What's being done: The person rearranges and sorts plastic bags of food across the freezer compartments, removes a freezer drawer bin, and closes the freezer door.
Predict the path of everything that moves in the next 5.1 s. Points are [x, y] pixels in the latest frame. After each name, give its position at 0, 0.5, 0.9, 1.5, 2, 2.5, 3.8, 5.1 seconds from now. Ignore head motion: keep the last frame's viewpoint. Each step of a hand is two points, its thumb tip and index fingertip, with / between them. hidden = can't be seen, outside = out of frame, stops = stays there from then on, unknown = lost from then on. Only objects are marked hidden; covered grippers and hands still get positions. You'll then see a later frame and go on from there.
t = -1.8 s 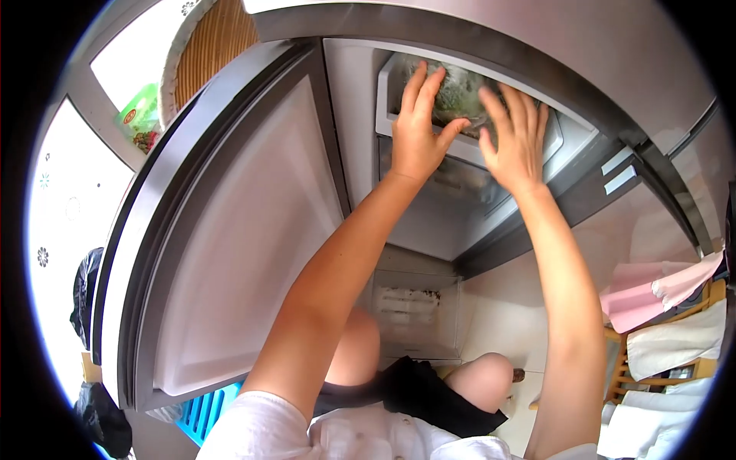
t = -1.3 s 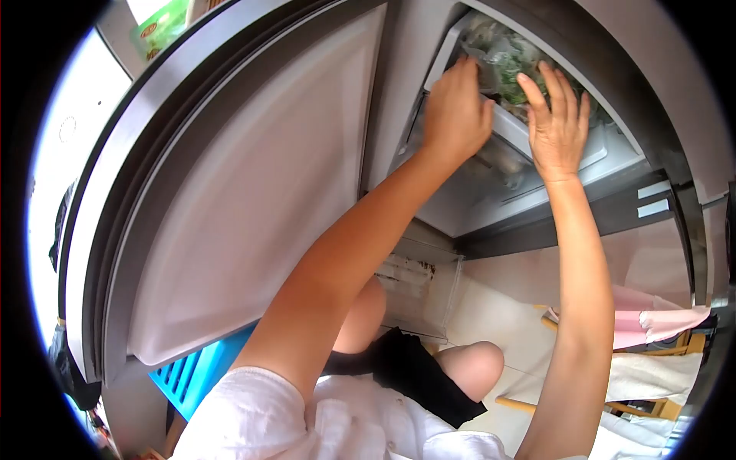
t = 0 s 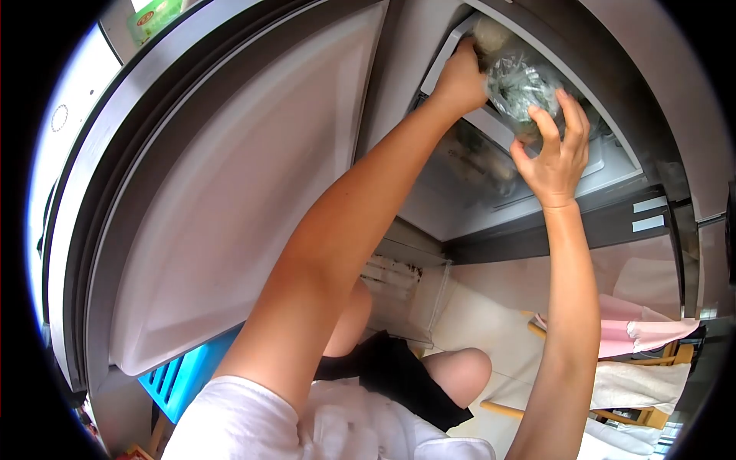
clear bag of leafy greens: [523, 90] [538, 107] [544, 114] [540, 113] [506, 59] [506, 66] [577, 133] [565, 94]
clear bag with round white bun: [491, 34] [482, 48] [474, 60] [461, 81] [432, 130] [436, 134] [478, 90] [505, 105]
left hand: [503, 69]/[481, 46] [518, 31]/[499, 43] [518, 38]/[492, 45] [461, 100]/[435, 73] [392, 152]/[409, 117] [397, 153]/[411, 120] [449, 75]/[470, 68] [487, 81]/[497, 77]
right hand: [529, 132]/[531, 107] [534, 150]/[548, 136] [537, 152]/[555, 137] [532, 149]/[553, 133] [513, 94]/[519, 70] [510, 93]/[509, 61] [540, 170]/[563, 169] [554, 106]/[586, 110]

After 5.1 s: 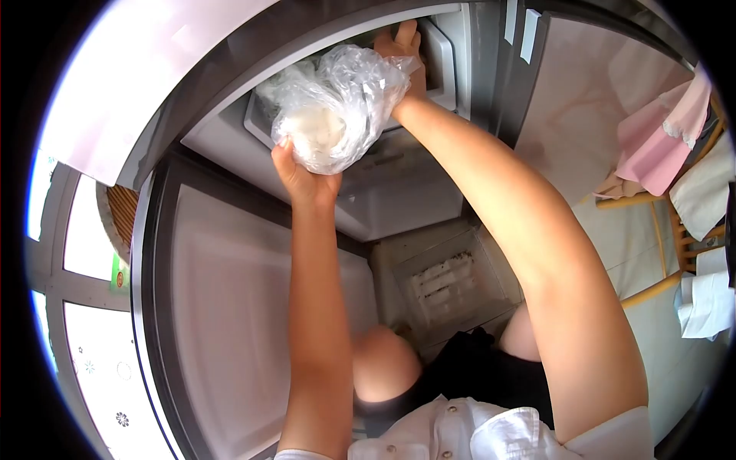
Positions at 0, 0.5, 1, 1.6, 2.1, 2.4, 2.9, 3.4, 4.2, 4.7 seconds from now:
clear bag of leafy greens: [357, 43] [324, 71] [314, 64] [257, 128] [257, 128] [257, 128] [257, 128] [257, 128] [257, 128] hidden
clear bag with round white bun: [328, 115] [330, 145] [316, 128] [342, 144] [354, 148] [361, 150] [354, 159] [347, 155] [357, 164] [366, 186]
left hand: [278, 138]/[300, 109] [287, 170]/[304, 134] [279, 163]/[293, 126] [342, 172]/[321, 120] [380, 158]/[339, 117] [378, 167]/[355, 126] [377, 167]/[344, 126] [361, 167]/[333, 130] [338, 175]/[332, 143] [356, 179]/[337, 138]
right hand: [363, 61]/[385, 27] [364, 92]/[390, 25] [353, 73]/[359, 29] [326, 82]/[316, 76] [305, 154]/[291, 153] [318, 132]/[300, 126] [311, 125]/[300, 120] [322, 120]/[314, 119] [349, 135]/[343, 119] [357, 147]/[362, 155]

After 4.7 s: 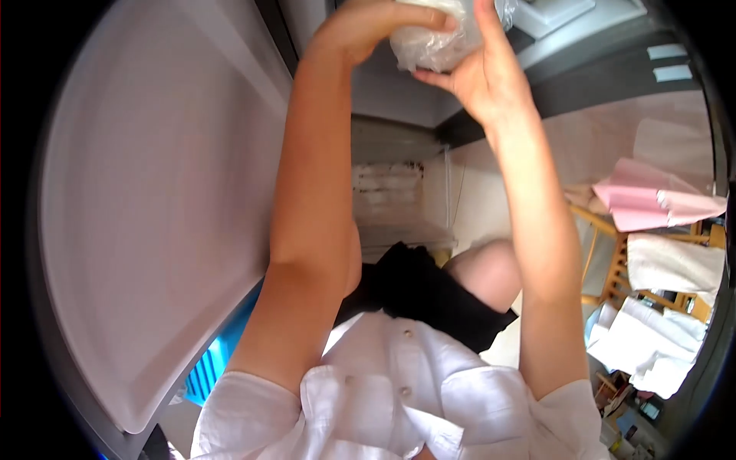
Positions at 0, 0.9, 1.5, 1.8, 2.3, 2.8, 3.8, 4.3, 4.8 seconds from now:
clear bag with round white bun: [435, 37] [517, 319] hidden hidden hidden hidden hidden hidden hidden
small bag of speckled greenish food: hidden hidden hidden hidden hidden outside outside outside [388, 81]
left hand: [450, 19]/outside outside outside outside outside [586, 59]/outside outside outside [387, 98]/[365, 52]
right hand: outside/[440, 7] [532, 326]/[523, 315] [465, 325]/[466, 337] [538, 261]/[553, 255] outside outside outside outside [570, 2]/outside

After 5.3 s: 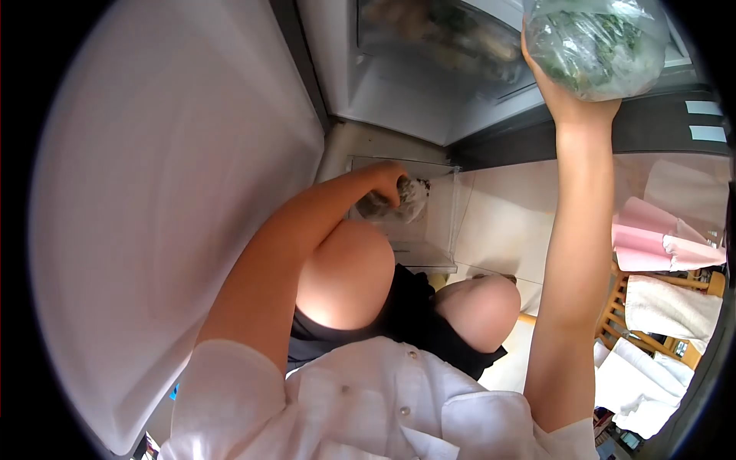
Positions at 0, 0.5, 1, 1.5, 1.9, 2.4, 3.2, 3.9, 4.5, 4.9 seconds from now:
clear bag of leafy greens: [595, 44] [611, 52] [619, 57] [599, 40] [544, 29] [571, 9] outside outside outside outside
small bag of speckled greenish food: [397, 199] [391, 202] [367, 190] stops
white plastic bag with long brown food: hidden outside outside outside outside [462, 89] [357, 53] [369, 51] [385, 59] [380, 45]
left hand: [392, 209]/[403, 186] [383, 206]/[387, 195] outside outside [411, 3]/outside [504, 172]/[476, 97] [421, 84]/[386, 42] [425, 85]/[396, 49] [444, 95]/[417, 58] [444, 80]/[425, 47]
right hand: [613, 30]/outside [610, 20]/outside [610, 37]/outside [603, 27]/outside [602, 30]/outside [604, 11]/outside unknown

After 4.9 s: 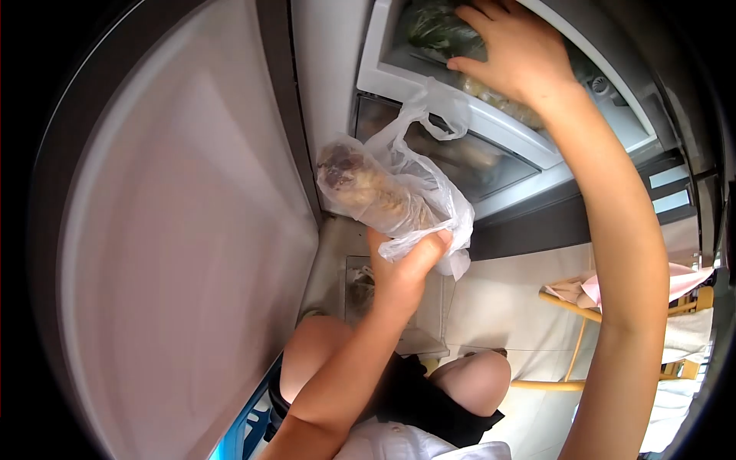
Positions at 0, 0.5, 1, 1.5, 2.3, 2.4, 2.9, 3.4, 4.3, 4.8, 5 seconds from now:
clear bag of leafy greens: [443, 29] [442, 35] [492, 39] [492, 39] [492, 39] [492, 39] [492, 39] [492, 39] [497, 36] [519, 40] [522, 43]
white plastic bag with long brown food: [389, 198] [417, 187] [407, 179] [471, 216] [518, 240] [521, 245] [513, 241] [553, 241] [536, 256] [526, 257] [515, 250]
left hand: [441, 233]/[425, 196] [448, 235]/[428, 186] [436, 216]/[409, 178] [482, 249]/[412, 173] [512, 311]/[514, 267] [509, 310]/[509, 265] [497, 286]/[480, 244] [520, 317]/[522, 248] [487, 71]/[454, 7] [511, 53]/[489, 8] [503, 29]/[490, 15]
right hand: [455, 59]/[468, 14] [431, 54]/[442, 9] [451, 195]/[448, 139] [505, 275]/[465, 222] [519, 277]/[501, 251] [520, 277]/[503, 249] [507, 286]/[553, 244] [556, 290]/[549, 244] [563, 273]/[525, 246] [556, 274]/[519, 249] [548, 265]/[511, 240]

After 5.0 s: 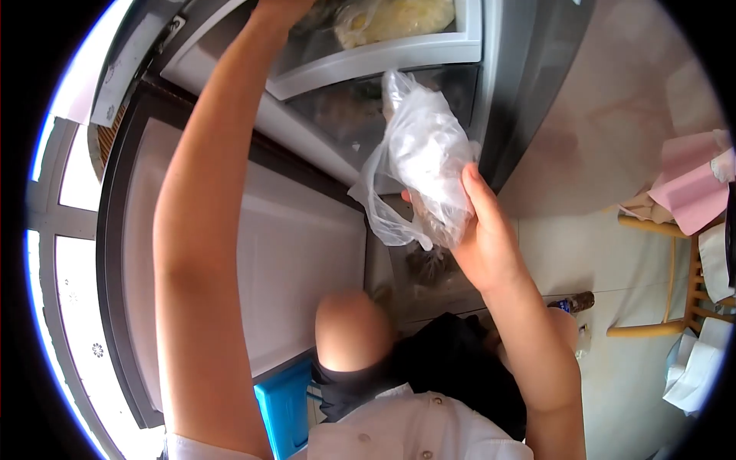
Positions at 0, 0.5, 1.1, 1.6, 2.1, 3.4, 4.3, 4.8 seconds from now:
white plastic bag with long brown food: [425, 161] [297, 54] [303, 46] [292, 52] [293, 52] hidden hidden [290, 44]
left hand: outside outside outside [304, 7]/outside [294, 76]/[276, 50] [349, 38]/[330, 39] [321, 49]/[327, 36] [316, 52]/[292, 48]
right hand: [476, 161]/[429, 153] [306, 19]/[297, 33] [304, 72]/[319, 47] [320, 47]/[308, 45] [305, 56]/[308, 45] [368, 30]/[365, 16] [365, 46]/[357, 36] [396, 67]/[379, 43]

